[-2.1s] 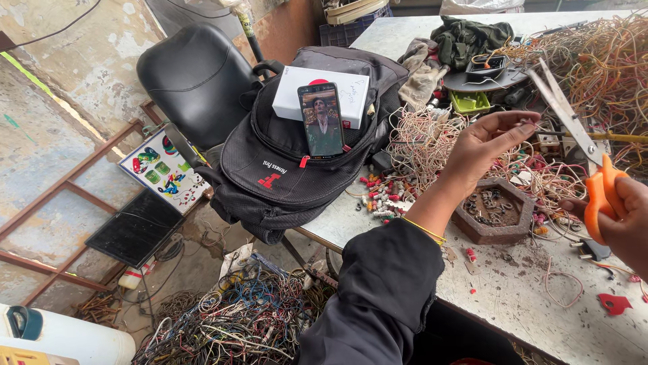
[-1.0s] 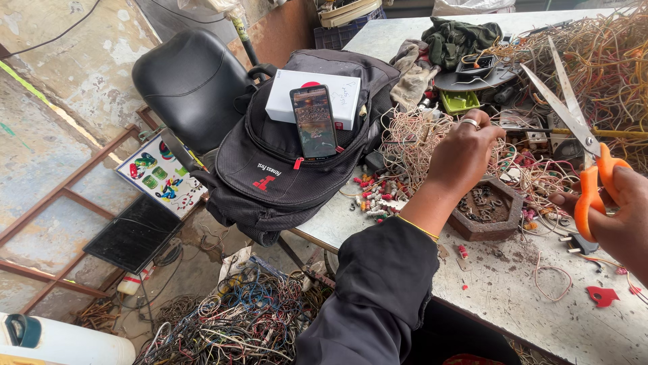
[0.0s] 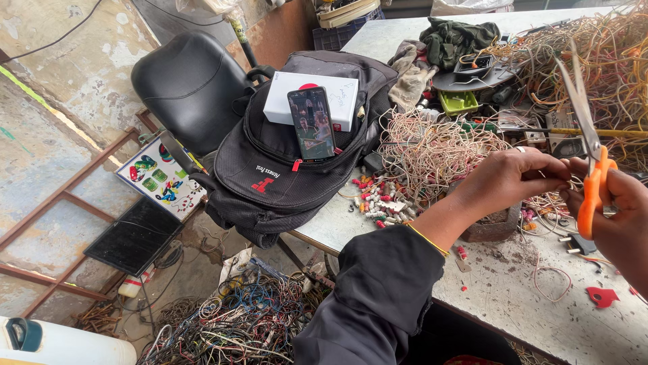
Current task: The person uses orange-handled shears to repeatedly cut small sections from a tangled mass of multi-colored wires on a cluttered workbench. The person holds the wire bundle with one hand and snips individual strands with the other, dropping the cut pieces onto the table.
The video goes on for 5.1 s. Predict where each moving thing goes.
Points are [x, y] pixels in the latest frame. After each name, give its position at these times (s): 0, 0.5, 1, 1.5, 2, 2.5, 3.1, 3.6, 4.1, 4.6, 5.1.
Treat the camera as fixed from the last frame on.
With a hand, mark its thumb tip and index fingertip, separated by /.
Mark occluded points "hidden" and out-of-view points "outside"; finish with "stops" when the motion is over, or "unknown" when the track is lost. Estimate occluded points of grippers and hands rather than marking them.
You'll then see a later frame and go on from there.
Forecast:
orange-handled shears: [594, 150] [585, 155] [590, 156] [615, 154] [607, 158] hidden hidden [601, 217] [612, 158] [608, 143] [528, 186]
short thin wire with connector: [573, 182] [575, 178] [579, 181] [579, 181] [577, 179] [576, 177] [575, 176] [569, 176] [567, 182] [545, 164] [491, 114]
left hand: [559, 188]/[563, 176] [561, 176]/[565, 171] [563, 183]/[564, 178] [558, 188]/[562, 176] [556, 177]/[563, 174] [537, 163]/[541, 146] [557, 193]/[568, 171] [554, 182]/[560, 172] [551, 193]/[559, 175] [542, 160]/[540, 157] [482, 117]/[483, 108]
right hand: [564, 198]/[571, 169] [569, 198]/[579, 190] [575, 200]/[573, 186] [568, 195]/[576, 168] [569, 188]/[577, 168] [567, 181]/[573, 169] [566, 178]/[573, 171] [565, 177]/[575, 172] [577, 185]/[582, 181] [565, 191]/[578, 174] [546, 221]/[522, 224]

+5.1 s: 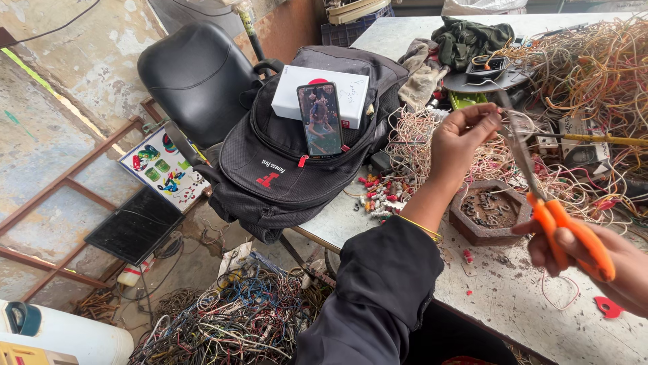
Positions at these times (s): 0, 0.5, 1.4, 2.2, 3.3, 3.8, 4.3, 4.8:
orange-handled shears: [536, 191] [528, 193] [552, 178] [553, 180] [644, 145] [580, 164] [623, 146] outside
tangled bundle of pale pink wires: [420, 145] [420, 145] [420, 145] [420, 145] [420, 145] [420, 145] [451, 147] [400, 106]
short thin wire with connector: [501, 117] [481, 104] [536, 140] [535, 145] [515, 171] hidden hidden hidden
left hand: [493, 118]/[494, 109] [473, 108]/[473, 100] [527, 145]/[529, 137] [531, 149]/[529, 145] [521, 179]/[517, 160] [412, 101]/[419, 96] [461, 151]/[454, 127] [374, 90]/[363, 86]
right hand: [553, 226]/[528, 228] [547, 217]/[521, 234] [562, 202]/[535, 218] [549, 211]/[543, 225] [617, 177]/[593, 182] [564, 196]/[546, 196] [598, 180]/[577, 178] [640, 164]/[618, 164]

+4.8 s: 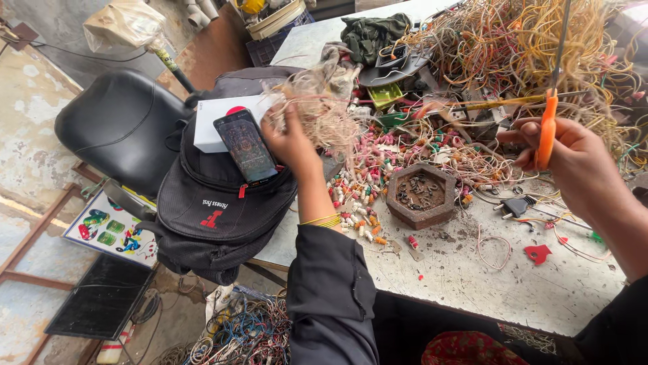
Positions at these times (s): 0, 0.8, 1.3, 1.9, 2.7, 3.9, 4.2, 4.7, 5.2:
orange-handled shears: [553, 89] [531, 105] [515, 121] [522, 120] [478, 142] [533, 106] [559, 93] [580, 80] [570, 81]
tangled bundle of pale pink wires: [319, 117] [357, 136] [353, 145] stops
orange wire strand: hidden hidden [458, 131] [434, 97] [374, 103] hidden hidden hidden hidden
knotted white wire with red connector: hidden hidden hidden hidden hidden [480, 151] [468, 128] [291, 127] [448, 188]
left hand: [289, 107]/[279, 105] [354, 114]/[334, 99] [438, 153]/[433, 131] [398, 109]/[401, 104] [378, 109]/[366, 95] [478, 168]/[477, 139] [442, 126]/[446, 127] [309, 104]/[324, 102] [467, 177]/[465, 158]
right hand: [530, 126]/[516, 129] [512, 141]/[500, 142] [504, 158]/[495, 156] [511, 155]/[505, 151] [483, 185]/[482, 173] [515, 151]/[512, 135] [532, 146]/[531, 129] [556, 139]/[553, 119] [534, 138]/[545, 127]

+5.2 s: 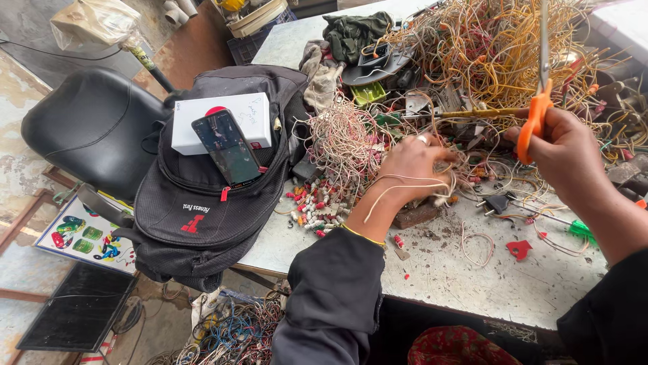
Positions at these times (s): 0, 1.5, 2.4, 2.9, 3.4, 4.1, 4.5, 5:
orange-handled shears: [544, 79] [512, 162] [500, 176] stops
knotted white wire with red connector: [430, 185] [359, 152] [396, 148] [410, 166] [402, 174] [398, 152] [402, 152] [371, 137]
long yellow rod tool: [491, 113] [491, 113] [491, 113] [456, 164] [456, 151] hidden hidden [493, 129]
green-handled screwdriver: [388, 120] [388, 120] [388, 120] [388, 120] [388, 120] hidden hidden [388, 99]
left hand: [449, 173]/[447, 155] [370, 122]/[358, 100] [408, 131]/[406, 124] [432, 161]/[426, 144] [418, 162]/[430, 160] [388, 139]/[395, 113] [406, 146]/[407, 136] [382, 115]/[373, 97]
right hand: [511, 135]/[520, 124] [524, 171]/[530, 166] [506, 168]/[509, 165] [498, 156]/[496, 152] [500, 165]/[505, 165] [513, 188]/[515, 185] stops

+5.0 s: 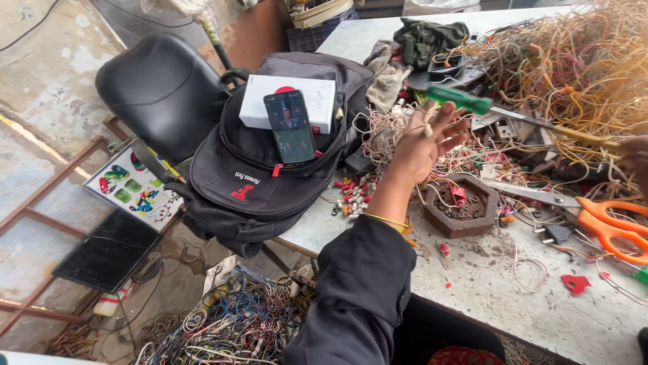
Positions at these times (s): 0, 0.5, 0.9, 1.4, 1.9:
knotted white wire with red connector: [430, 137] [469, 175] [458, 159] [472, 174] [482, 177]
left hand: [448, 116]/[439, 98] [487, 160]/[488, 145] [488, 162]/[490, 141] [491, 187]/[502, 155] [480, 176]/[492, 163]
right hand: [572, 218]/[575, 211] [564, 207]/[567, 194] [481, 207]/[476, 187] [481, 200]/[477, 185] [522, 201]/[513, 191]

